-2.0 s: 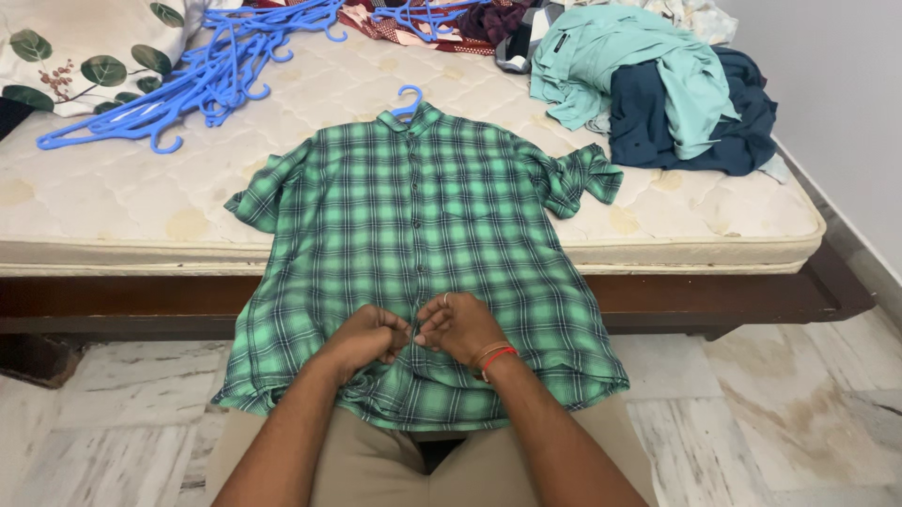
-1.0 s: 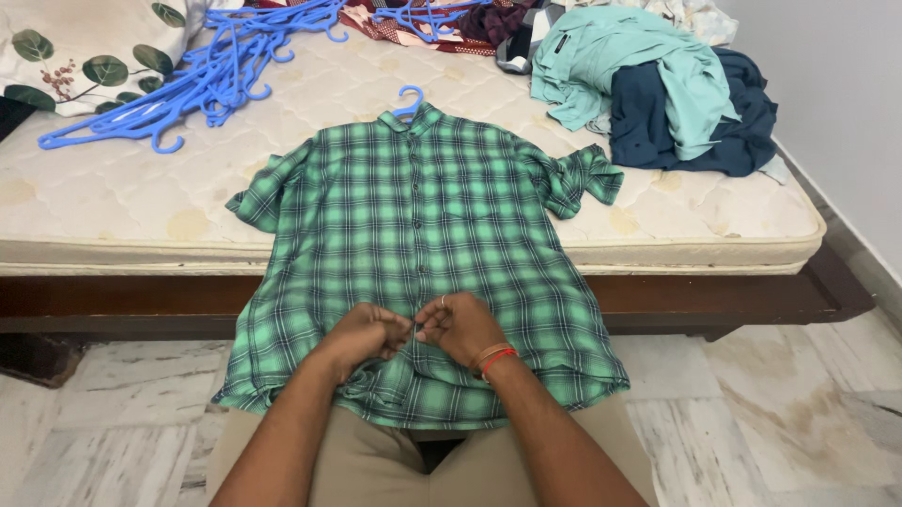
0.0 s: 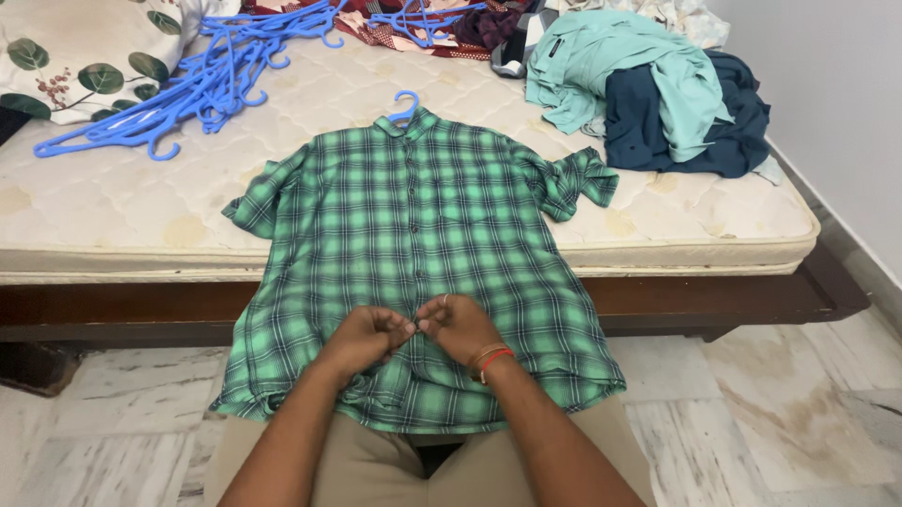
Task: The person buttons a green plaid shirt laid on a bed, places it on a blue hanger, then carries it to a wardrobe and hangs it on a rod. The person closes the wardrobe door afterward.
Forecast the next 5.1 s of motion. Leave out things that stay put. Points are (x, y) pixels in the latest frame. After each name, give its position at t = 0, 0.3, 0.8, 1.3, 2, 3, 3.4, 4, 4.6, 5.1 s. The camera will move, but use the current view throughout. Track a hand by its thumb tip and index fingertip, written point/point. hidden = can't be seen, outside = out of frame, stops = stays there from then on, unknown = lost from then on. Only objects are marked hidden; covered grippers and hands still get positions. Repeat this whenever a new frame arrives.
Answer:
green plaid shirt: (417, 265) (418, 265) (410, 264) (420, 275) (423, 312) (431, 260) (432, 248) (429, 226) (433, 235) (433, 232)
blue plastic hanger: (404, 114) (404, 114) (404, 114) (401, 125) (395, 148) (413, 119) (413, 115) (420, 106) (430, 118) (433, 121)
left hand: (412, 328)/(411, 334) (389, 309)/(383, 303) (290, 307)/(292, 296) (277, 338)/(290, 311) (344, 320)/(312, 290) (384, 191)/(373, 162) (374, 192)/(367, 153) (382, 176)/(381, 159) (400, 162)/(392, 168) (402, 170)/(391, 166)
right hand: (423, 325)/(423, 317) (461, 301)/(463, 292) (516, 298)/(518, 292) (563, 305)/(575, 302) (528, 291)/(549, 289) (444, 187)/(458, 149) (457, 193)/(447, 138) (427, 159)/(435, 141) (467, 152)/(476, 142) (471, 146)/(474, 136)

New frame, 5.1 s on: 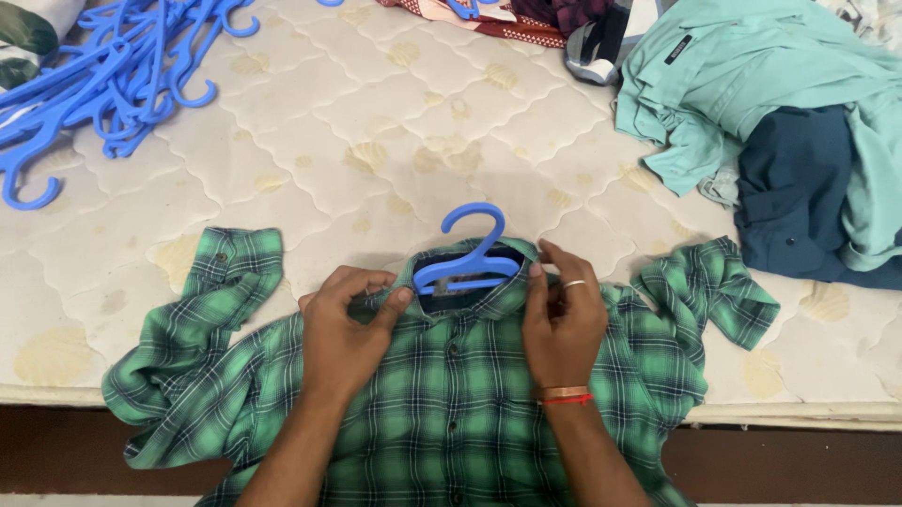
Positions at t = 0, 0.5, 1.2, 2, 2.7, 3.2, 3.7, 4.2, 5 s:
blue plastic hanger: (471, 262) (469, 275) (475, 278) (473, 278) (473, 284) (478, 291) (472, 281) (474, 282) (476, 299)
left hand: (408, 293)/(391, 280) (409, 301)/(397, 291) (407, 308)/(398, 297) (406, 309)/(395, 297) (405, 313)/(393, 298) (410, 318)/(397, 306) (409, 312)/(397, 287) (413, 313)/(404, 289) (400, 291)/(401, 294)
right hand: (534, 266)/(541, 245) (516, 276)/(537, 256) (560, 263)/(558, 268) (562, 270)/(566, 266) (547, 268)/(545, 257) (558, 269)/(563, 257) (491, 318)/(519, 260) (528, 292)/(523, 262) (545, 276)/(546, 265)

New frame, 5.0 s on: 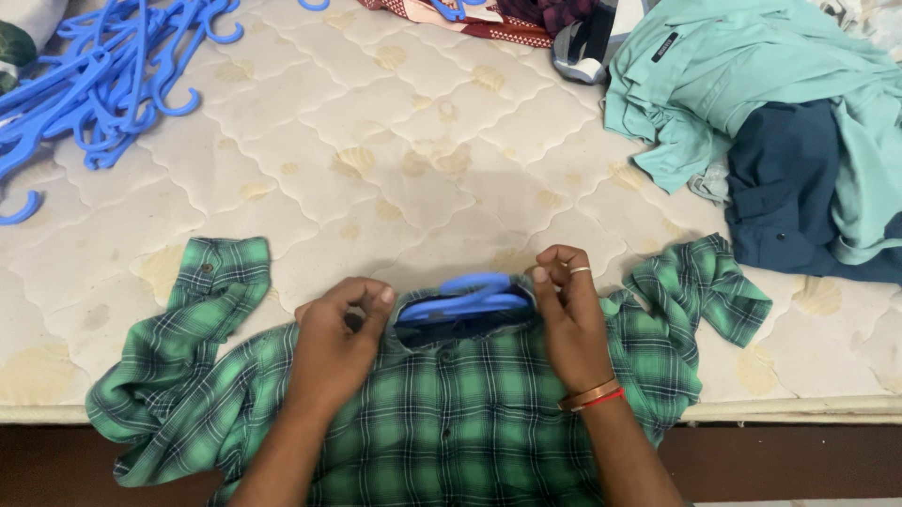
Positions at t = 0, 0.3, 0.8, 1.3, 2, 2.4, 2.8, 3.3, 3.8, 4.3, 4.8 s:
green plaid shirt: (444, 431) (445, 430) (446, 430) (446, 426) (441, 412) (437, 407) (435, 393) (437, 376) (454, 322) (484, 198) outside
blue plastic hanger: (468, 299) (465, 292) (461, 289) (465, 289) (432, 228) (429, 224) (429, 211) (426, 200) (441, 147) (473, 25) outside
left hand: (392, 293)/(393, 296) (426, 315)/(411, 290) (395, 286)/(393, 287) (417, 354)/(405, 296) (340, 291)/(341, 270) (338, 283)/(340, 267) (335, 278)/(340, 253) (340, 282)/(340, 243) (356, 224)/(356, 184) (342, 90)/(353, 48) outside
right hand: (536, 274)/(537, 262) (494, 313)/(509, 267) (506, 296)/(512, 278) (495, 308)/(509, 284) (507, 290)/(531, 246) (490, 296)/(527, 243) (489, 278)/(521, 232) (483, 268)/(514, 218) (493, 207)/(518, 159) (539, 106)/(561, 62) outside

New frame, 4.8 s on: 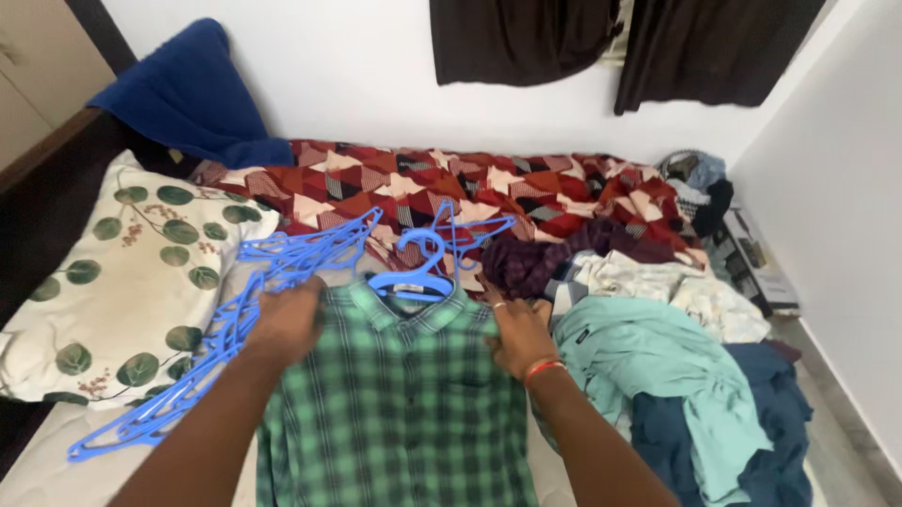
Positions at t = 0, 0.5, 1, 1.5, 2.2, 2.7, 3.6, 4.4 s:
green plaid shirt: (406, 415) (365, 362) (186, 311) outside outside outside hidden hidden
blue plastic hanger: (416, 276) (356, 189) (79, 103) outside hidden hidden hidden hidden
left hand: (315, 324)/(320, 294) (230, 251)/(226, 223) outside outside unknown
right hand: (490, 341)/(490, 291) (454, 261)/(468, 237) (215, 153)/(262, 139) outside outside unknown

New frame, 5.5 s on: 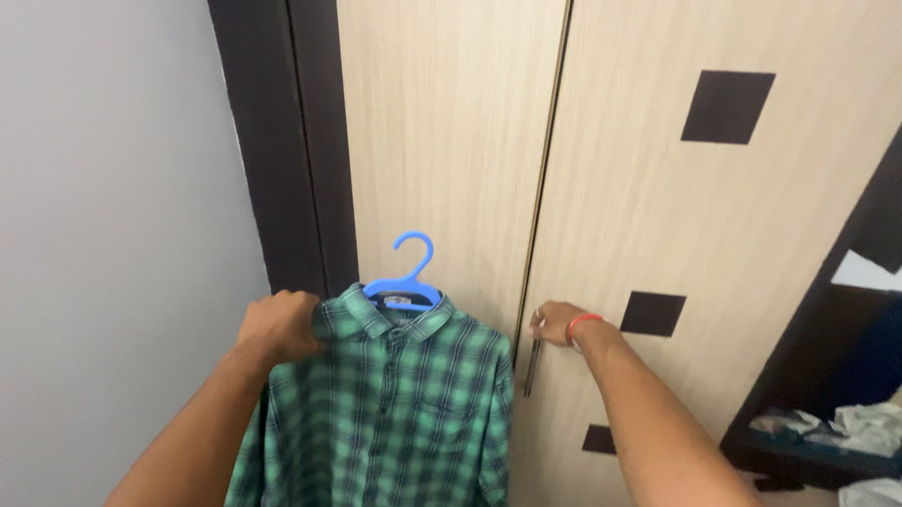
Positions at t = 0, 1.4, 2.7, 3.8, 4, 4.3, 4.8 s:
green plaid shirt: (381, 420) (409, 406) (544, 493) outside outside (610, 491) (603, 432)
blue plastic hanger: (406, 283) (475, 320) (661, 418) (750, 449) (749, 408) (726, 322) (730, 270)
beige wardrobe door with dark squares: (669, 253) (696, 284) (828, 336) (815, 339) stops
left hand: (321, 347)/(315, 316) (382, 328)/(390, 313) (545, 374)/(562, 357) (607, 412)/(629, 393) (608, 384)/(628, 366) (597, 327)/(614, 297) (556, 278)/(553, 230)
right hand: (531, 334)/(533, 328) (574, 423)/(570, 422) outside outside outside (764, 457)/(811, 440) (752, 372)/(797, 375)

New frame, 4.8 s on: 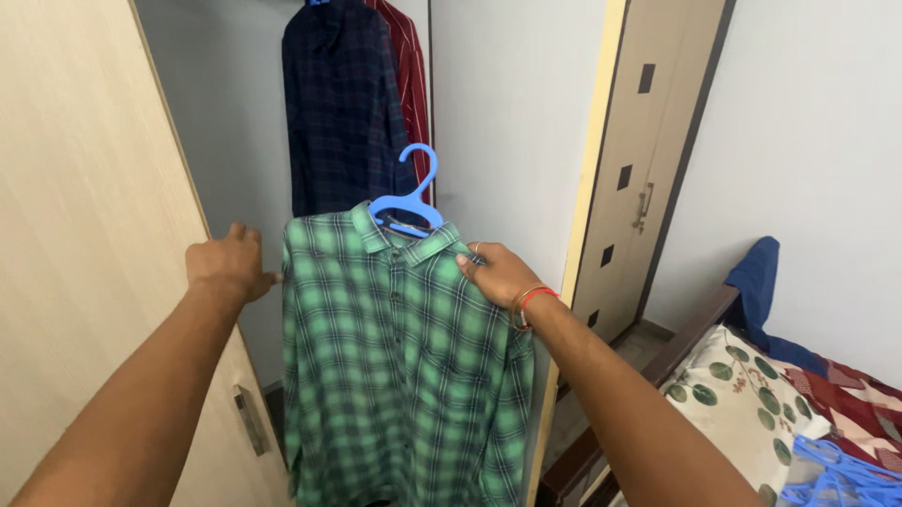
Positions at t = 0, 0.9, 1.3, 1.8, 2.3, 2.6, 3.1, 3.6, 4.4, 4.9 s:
green plaid shirt: (402, 369) (351, 349) (323, 353) (288, 358) (249, 368) (224, 390) (225, 397) (188, 392) (160, 369) (93, 306)
blue plastic hanger: (410, 201) (348, 196) (314, 195) (258, 191) (182, 195) (130, 206) (130, 217) (97, 211) (76, 189) outside
plain beige wardrobe door: (99, 275) outside outside outside outside outside outside outside stops
left hand: (282, 279)/(249, 237) (216, 312)/(220, 305) (199, 332)/(195, 329) (135, 377)/(125, 369) (81, 402)/(62, 395) (78, 403)/outside outside outside outside outside
right hand: (457, 258)/(472, 248) (384, 242)/(403, 255) (354, 239)/(369, 263) (308, 232)/(334, 261) (247, 233)/(290, 257) (213, 244)/(259, 263) (220, 249)/(227, 261) (197, 242)/(209, 260) (170, 220)/(181, 231) (154, 164)/(157, 153)

